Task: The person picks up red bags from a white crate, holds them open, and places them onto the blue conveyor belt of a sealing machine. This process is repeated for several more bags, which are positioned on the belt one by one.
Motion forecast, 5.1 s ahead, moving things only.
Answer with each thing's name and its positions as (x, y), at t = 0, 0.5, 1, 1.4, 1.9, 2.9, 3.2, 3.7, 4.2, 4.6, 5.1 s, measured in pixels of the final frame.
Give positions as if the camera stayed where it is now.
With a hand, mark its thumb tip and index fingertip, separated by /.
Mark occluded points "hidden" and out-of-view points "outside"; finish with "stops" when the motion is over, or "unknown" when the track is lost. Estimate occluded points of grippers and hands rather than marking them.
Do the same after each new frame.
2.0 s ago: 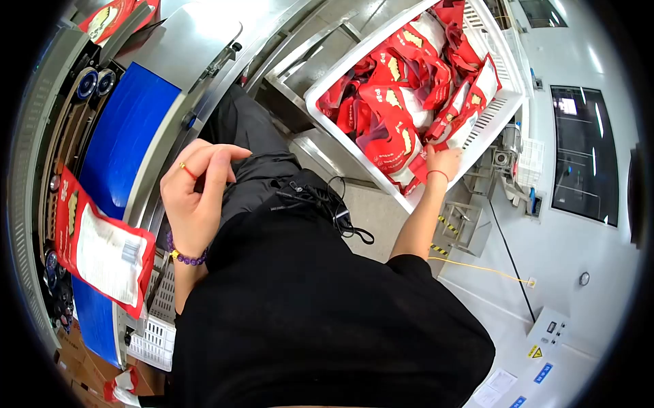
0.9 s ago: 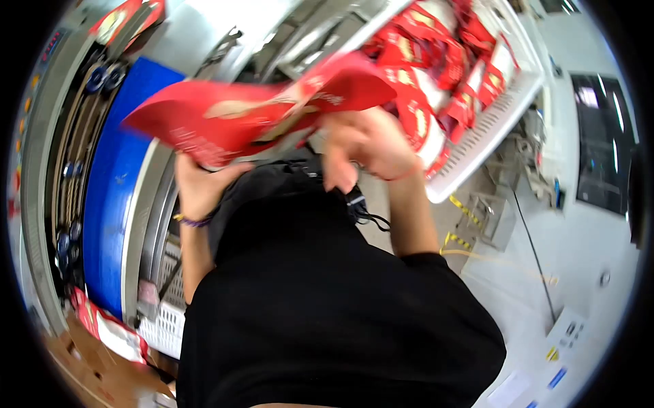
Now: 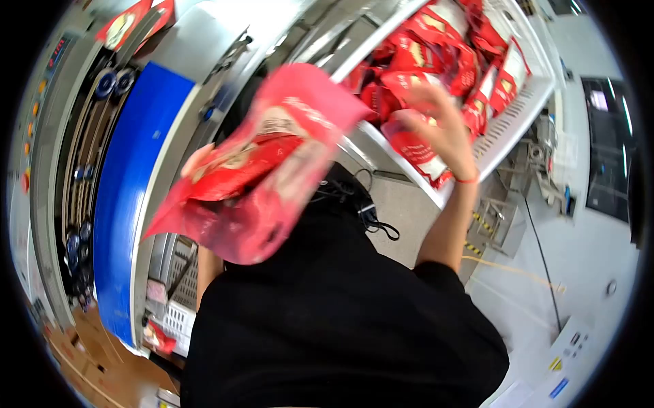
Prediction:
red snack bag: (261, 168) (228, 162) (133, 74) (122, 99) (106, 322) (106, 322) (106, 322) (106, 322) (106, 322) hidden hidden
red snack bag: (508, 80) (508, 80) (508, 80) (508, 80) (497, 83) (449, 99) (258, 167) (220, 224) (174, 167) (142, 108) (113, 97)
left hand: (217, 172)/(212, 145) (202, 174)/(186, 160) (131, 76)/(149, 78) (112, 97)/(124, 96) (74, 209)/(87, 194) (280, 115)/(250, 49) (253, 192)/(243, 146) (225, 207)/(208, 174) (175, 166)/(166, 149) (141, 116)/(151, 105) (129, 77)/(135, 78)
right hand: (402, 114)/(409, 87) (249, 132)/(241, 122) outside (173, 8)/(190, 0) (158, 35)/(163, 26) (477, 53)/(476, 59) (229, 158)/(253, 112) (252, 164)/(251, 156) (214, 142)/(208, 130) (223, 22)/(221, 23) outside

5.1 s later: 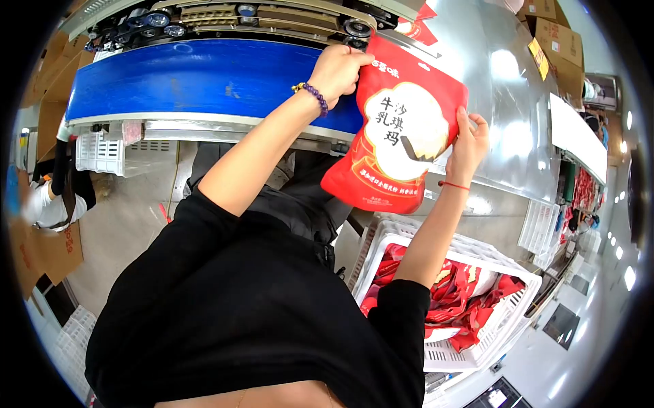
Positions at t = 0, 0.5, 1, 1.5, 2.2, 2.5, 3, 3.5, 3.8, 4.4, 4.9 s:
red snack bag: (401, 128) (172, 276) (172, 276) (172, 276) (172, 276) (172, 276) hidden hidden hidden hidden hidden
red snack bag: hidden hidden (438, 338) (432, 347) (325, 184) (317, 183) (377, 153) (408, 121) (383, 117) (275, 107) (275, 107)
left hand: (372, 53)/(371, 61) (227, 48)/(240, 54) (362, 205)/(358, 215) (365, 244)/(374, 246) (311, 199)/(323, 162) (289, 148)/(299, 144) (330, 108)/(317, 118) (376, 61)/(375, 71) (354, 52)/(347, 71) (394, 257)/(387, 252) (418, 236)/(421, 240)
right hand: (462, 107)/(467, 111) (394, 64)/(404, 61) (414, 330)/(427, 329) (452, 356)/(459, 353) (333, 248)/(364, 218) (358, 230)/(367, 214) (432, 176)/(432, 177) (462, 102)/(472, 93) (447, 87)/(456, 92) (453, 237)/(469, 243) (437, 302)/(438, 302)

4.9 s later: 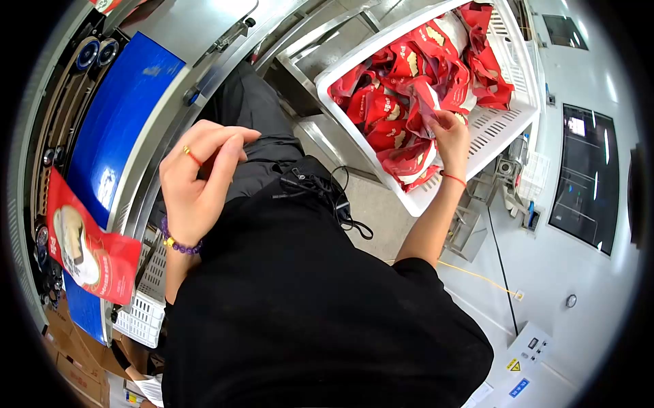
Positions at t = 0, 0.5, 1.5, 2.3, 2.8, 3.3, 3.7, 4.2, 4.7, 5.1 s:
red snack bag: (421, 117) (406, 149) (227, 113) (94, 75) (88, 158) (91, 223) stops
red snack bag: hidden hidden hidden hidden hidden (418, 109) (344, 216) (137, 145) (129, 65) (128, 72)
left hand: (235, 135)/(248, 132) (251, 151)/(261, 149) (192, 128)/(172, 104) (108, 52)/(116, 54) (56, 191)/(66, 175) (192, 138)/(207, 140) (279, 197)/(286, 112) (146, 152)/(139, 138) (110, 66)/(127, 70) (100, 68)/(109, 68)
right hand: (429, 115)/(433, 112) (423, 118)/(425, 115) (251, 141)/(250, 84) outside (124, 29)/(139, 12) (405, 113)/(409, 109) (352, 183)/(341, 170) (213, 83)/(211, 66) outside outside

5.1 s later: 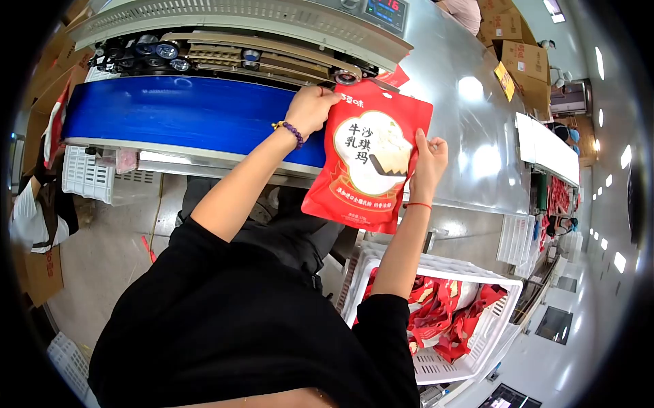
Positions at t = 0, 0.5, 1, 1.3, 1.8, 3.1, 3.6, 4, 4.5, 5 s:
red snack bag: (370, 155) (294, 140) (289, 166) (289, 166) (289, 166) hidden hidden hidden hidden hidden
red snack bag: hidden hidden (444, 324) (442, 324) (386, 251) (357, 161) (125, 143) stops
red snack bag: hidden hidden hidden hidden hidden hidden hidden (469, 320) (495, 313) (397, 255)
left hand: (340, 92)/(339, 99) (242, 99)/(251, 105) (365, 198)/(364, 205) (362, 216)/(368, 217) (341, 255)/(366, 221) (323, 99)/(318, 112) (331, 170)/(330, 179) (375, 205)/(369, 214) (384, 227)/(397, 207) (357, 213)/(359, 204)
right hand: (421, 129)/(429, 141) (364, 104)/(376, 110) (440, 325)/(446, 331) (449, 326)/(444, 324) (451, 283)/(424, 238) (407, 127)/(414, 136) (448, 215)/(455, 207) (471, 315)/(483, 316) (506, 329)/(507, 329) (424, 263)/(451, 240)

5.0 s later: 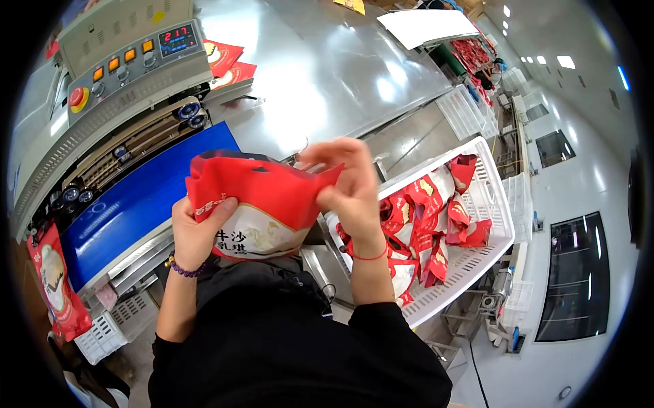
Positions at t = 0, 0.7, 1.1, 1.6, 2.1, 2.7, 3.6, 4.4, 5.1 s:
red snack bag: (261, 207) (249, 157) (243, 150) (225, 156) (193, 181) (193, 181) (193, 181) hidden hidden
red snack bag: hidden hidden hidden hidden hidden (435, 206) (236, 192) (249, 151) (198, 172)
left hand: (234, 200)/(231, 191) (219, 139)/(221, 145) (202, 122)/(211, 129) (181, 129)/(184, 145) (257, 232)/(257, 254) (273, 212)/(271, 222) (236, 194)/(233, 183) (224, 127)/(231, 136) (162, 172)/(170, 176)
right hand: (314, 192)/(324, 147) (294, 124)/(290, 127) (287, 103)/(280, 112) (255, 100)/(263, 86) (318, 131)/(323, 121) (438, 195)/(440, 195) (265, 206)/(265, 176) (287, 115)/(286, 115) (225, 120)/(240, 115)

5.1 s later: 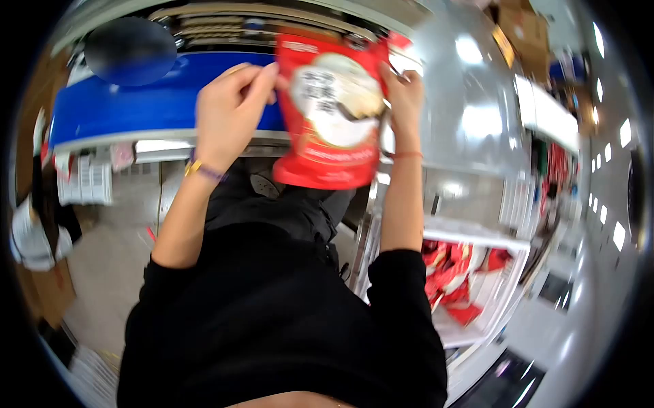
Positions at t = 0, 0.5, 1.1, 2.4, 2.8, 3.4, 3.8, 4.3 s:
red snack bag: (332, 110) (349, 149) (349, 149) hidden hidden hidden hidden hidden
red snack bag: hidden (459, 262) (466, 274) (397, 139) (391, 123) (322, 124) stops
red snack bag: hidden hidden hidden hidden hidden hidden (392, 273) (430, 266)
left hand: (270, 68)/(276, 82) (398, 210)/(393, 218) (391, 233)/(415, 207) (371, 95)/(364, 99) (352, 56)/(346, 64) (317, 157)/(320, 170) (379, 203)/(371, 211) (378, 257)/(416, 207)
right hand: (379, 63)/(394, 69) (451, 255)/(462, 258) (480, 290)/(476, 290) (435, 143)/(434, 140) (436, 99)/(445, 111) (402, 136)/(399, 131) (389, 295)/(393, 278) (454, 265)/(464, 265)

